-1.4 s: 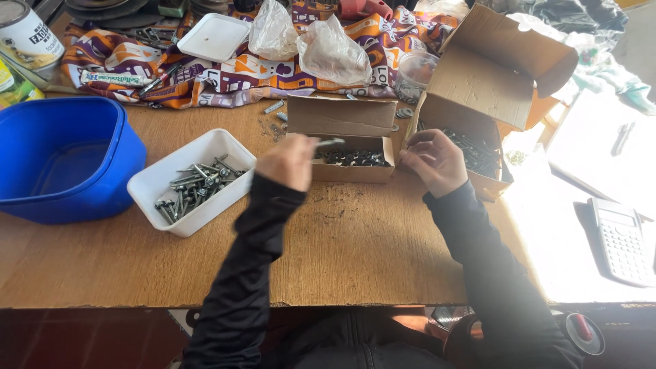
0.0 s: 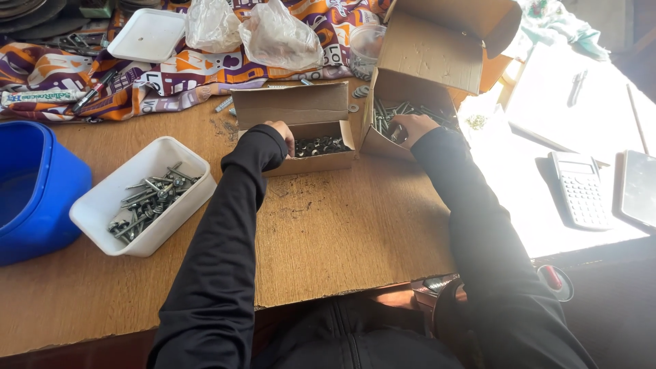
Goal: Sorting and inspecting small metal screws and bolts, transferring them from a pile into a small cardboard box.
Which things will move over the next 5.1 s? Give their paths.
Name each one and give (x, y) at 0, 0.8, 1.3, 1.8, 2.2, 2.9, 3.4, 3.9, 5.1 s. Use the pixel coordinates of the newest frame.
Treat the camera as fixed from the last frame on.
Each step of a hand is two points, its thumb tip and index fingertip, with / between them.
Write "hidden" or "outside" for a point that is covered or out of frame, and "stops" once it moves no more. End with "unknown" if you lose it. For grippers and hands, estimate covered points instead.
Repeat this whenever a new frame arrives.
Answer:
long silver screw: hidden hidden hidden (405, 117) (320, 136) (324, 135) stops
small metal and rubber washer: hidden (290, 132) (289, 124) (287, 118) (302, 122) (308, 123) (307, 129) (311, 128) (316, 134)
left hand: (290, 154)/(293, 156) (286, 128)/(290, 123) (292, 125)/(289, 117) (291, 116)/(286, 113) (303, 117)/(303, 121) (311, 124)/(306, 121) (312, 131)/(307, 122) (313, 130)/(309, 121) (319, 134)/(313, 125)
right hand: (394, 147)/(391, 132) (390, 150)/(391, 135) (393, 150)/(393, 133) (393, 127)/(399, 110) (333, 148)/(336, 145) (335, 148)/(339, 147) (342, 139)/(345, 138) (339, 139)/(346, 127) (341, 134)/(343, 128)

